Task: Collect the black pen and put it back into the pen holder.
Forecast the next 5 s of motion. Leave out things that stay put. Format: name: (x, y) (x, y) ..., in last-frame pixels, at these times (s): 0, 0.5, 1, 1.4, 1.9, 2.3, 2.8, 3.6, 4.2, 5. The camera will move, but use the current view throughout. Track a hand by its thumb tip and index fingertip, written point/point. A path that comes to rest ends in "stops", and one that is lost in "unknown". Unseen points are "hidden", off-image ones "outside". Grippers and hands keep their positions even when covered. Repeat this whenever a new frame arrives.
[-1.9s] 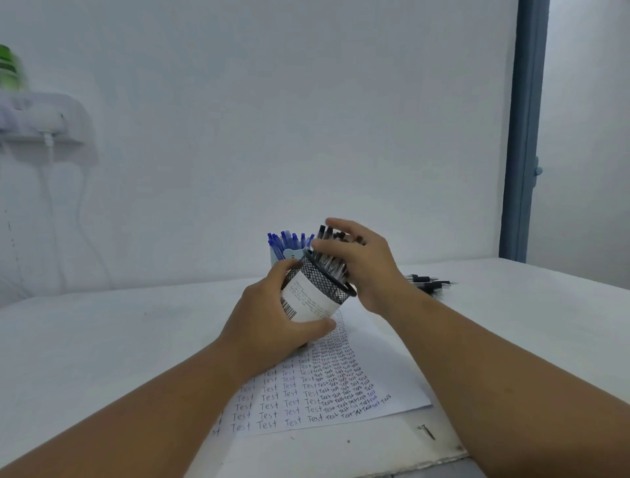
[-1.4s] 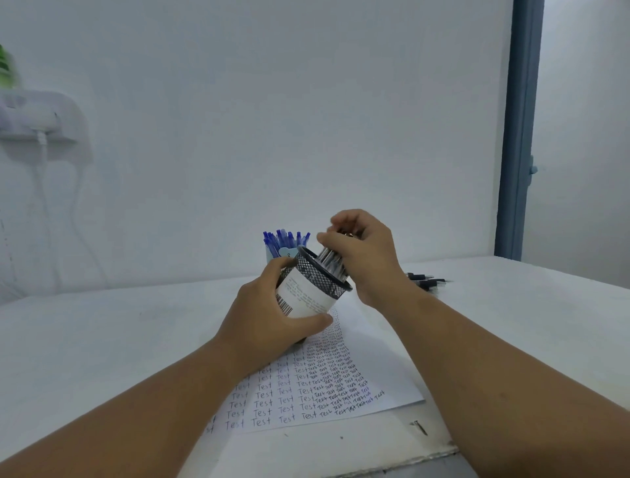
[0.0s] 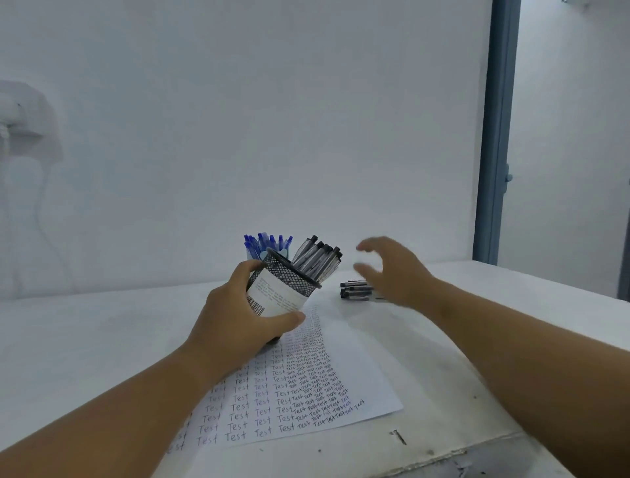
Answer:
bunch of black pens: (366, 289) (370, 292) (370, 294) (368, 298) (375, 262) (388, 190) (298, 204) (294, 252) hidden hidden
right hand: (359, 263)/(358, 248) (370, 299)/(365, 279) (371, 301)/(377, 303) (367, 309)/(378, 309) (370, 272)/(367, 269) (377, 175)/(385, 167) (291, 203)/(300, 187) (320, 230)/(305, 232) (334, 230)/(330, 217) (316, 237)/(311, 232)

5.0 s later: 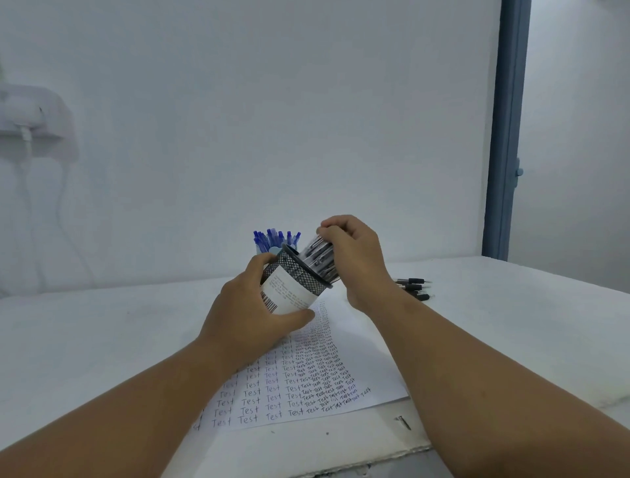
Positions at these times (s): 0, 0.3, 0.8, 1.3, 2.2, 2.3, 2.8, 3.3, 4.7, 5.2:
bunch of black pens: (408, 290) (408, 290) (408, 290) (380, 290) (385, 290) (385, 289) (407, 242) (329, 151) (312, 249) (314, 248)
right hand: (323, 232)/(318, 227) (317, 227)/(316, 236) (391, 196)/(351, 205) (361, 299)/(368, 282) (362, 311)/(389, 305) (362, 310)/(388, 304) (371, 236)/(383, 226) (333, 145)/(341, 140) (343, 206)/(333, 212) (338, 214)/(345, 205)

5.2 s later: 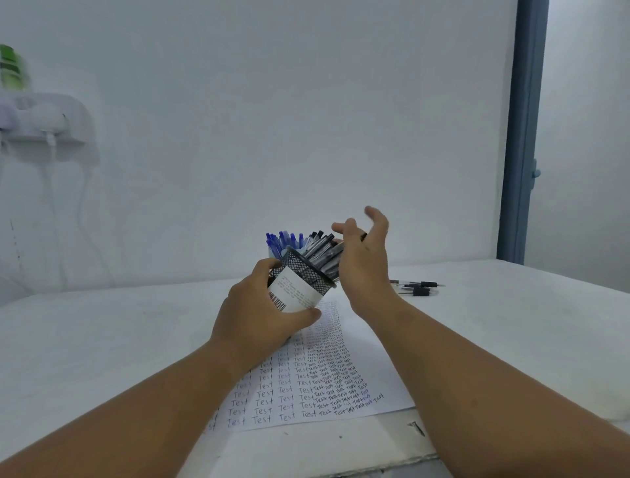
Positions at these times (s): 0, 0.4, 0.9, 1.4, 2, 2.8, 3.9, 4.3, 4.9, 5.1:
black mesh pen holder: (294, 291) (302, 294) (302, 293) (303, 292) (297, 293) (301, 293) (300, 289) (306, 288) (352, 284) (346, 289)
small bunch of black pens: (409, 291) (409, 291) (409, 291) (409, 291) (409, 291) (409, 291) (409, 291) (395, 286) (414, 253) (439, 216)
left hand: (320, 314)/(287, 262) (322, 320)/(298, 257) (321, 320)/(296, 258) (324, 318)/(299, 257) (319, 320)/(292, 263) (325, 320)/(298, 260) (325, 307)/(300, 264) (329, 305)/(307, 265) (376, 296)/(345, 264) (372, 299)/(341, 264)
right hand: (350, 217)/(357, 208) (314, 231)/(325, 232) (316, 241)/(321, 233) (322, 237)/(329, 231) (323, 230)/(316, 242) (331, 234)/(337, 237) (370, 211)/(355, 233) (386, 292)/(384, 292) (410, 272)/(399, 274) (433, 220)/(431, 210)

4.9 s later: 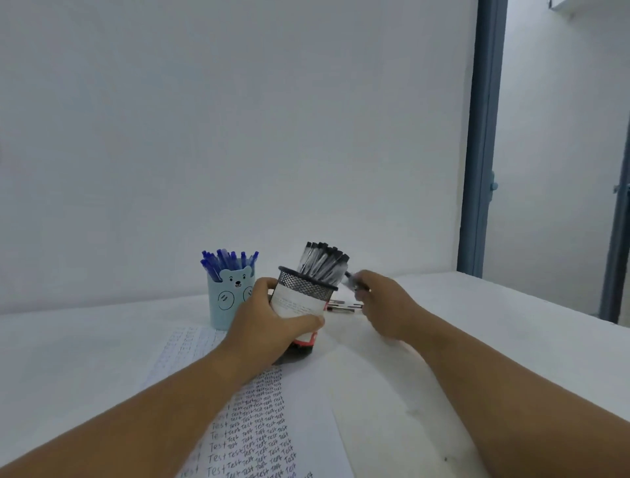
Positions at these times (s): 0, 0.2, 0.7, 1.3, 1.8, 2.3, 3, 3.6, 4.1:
black mesh pen holder: (298, 312) (290, 320) (302, 318) (304, 317) (307, 315) (304, 313) (274, 318) (268, 321) (269, 321)
small bunch of black pens: (360, 285) (380, 251) (297, 258) (298, 280) hidden hidden hidden hidden hidden
small bunch of black pens: (346, 306) (346, 306) (346, 306) (346, 306) (346, 306) (346, 306) (346, 306) (340, 320) (341, 298)
left hand: (323, 327)/(292, 289) (318, 331)/(286, 289) (336, 327)/(300, 284) (344, 329)/(306, 282) (346, 335)/(308, 278) (337, 333)/(301, 277) (315, 305)/(271, 277) (307, 310)/(265, 279) (305, 311)/(265, 280)
right hand: (366, 293)/(355, 295) (388, 239)/(386, 228) (333, 220)/(357, 180) (313, 258)/(320, 230) (317, 259)/(325, 242) (317, 255)/(311, 241) (355, 286)/(354, 264) (350, 313)/(343, 305) (353, 296)/(348, 298)

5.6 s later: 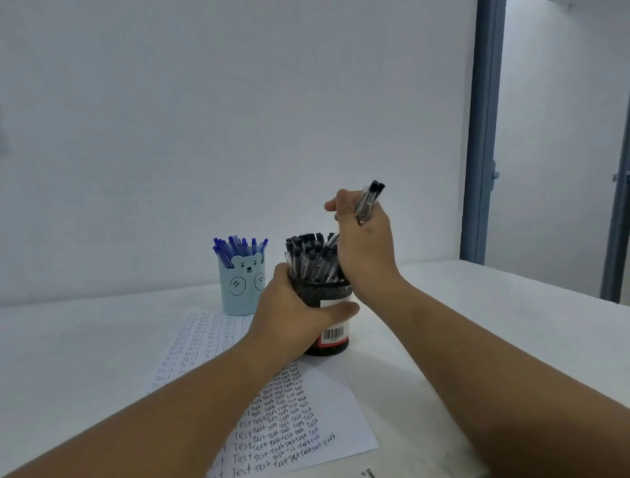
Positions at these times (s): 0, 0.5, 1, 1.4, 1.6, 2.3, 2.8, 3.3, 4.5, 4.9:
black mesh pen holder: (321, 314) (317, 315) (319, 315) (317, 315) (314, 316) (306, 318) (308, 310) (309, 320) stops
small bunch of black pens: (354, 222) (339, 234) (334, 246) (338, 244) (334, 240) hidden hidden hidden hidden hidden
left hand: (353, 309)/(315, 274) (354, 311)/(313, 269) (345, 278)/(312, 243) (344, 277)/(301, 230) (341, 266)/(305, 217) (324, 286)/(321, 256) (332, 293)/(321, 256) (316, 257)/(314, 242) (285, 224)/(303, 222) (297, 236)/(296, 225)
right hand: (341, 186)/(332, 207) (314, 241)/(313, 220) (348, 187)/(346, 181) (309, 224)/(321, 198) (318, 225)/(317, 209) (288, 253)/(298, 224) (289, 240)/(296, 224) (304, 246)/(309, 224) (316, 227)/(308, 232) (307, 230)/(300, 229)

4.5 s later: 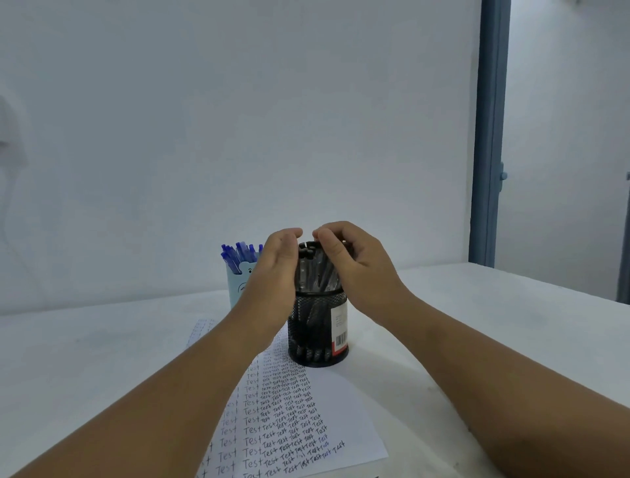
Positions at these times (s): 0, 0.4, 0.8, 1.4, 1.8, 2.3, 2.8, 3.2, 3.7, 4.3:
black mesh pen holder: (318, 325) (315, 323) (314, 323) (310, 318) (301, 292) (298, 289) (293, 291) (287, 292) (281, 292) (278, 293)
light blue bear pen holder: (240, 282) (240, 282) (240, 282) (240, 282) (239, 283) (238, 276) (212, 287) stops
left hand: (291, 231)/(309, 228) (303, 242)/(302, 231) (285, 233)/(307, 233) (244, 264)/(210, 249) (267, 291)/(223, 257) (257, 282)/(226, 256) (230, 295)/(211, 268) (229, 292)/(208, 271) (224, 291)/(211, 270) (229, 301)/(207, 271)
right hand: (322, 233)/(314, 238) (313, 236)/(306, 235) (314, 238)/(306, 235) (298, 310)/(319, 247) (287, 280)/(311, 229) (283, 280)/(312, 233) (284, 300)/(302, 262) (282, 303)/(290, 276) (289, 315)/(288, 279) (282, 312)/(285, 273)

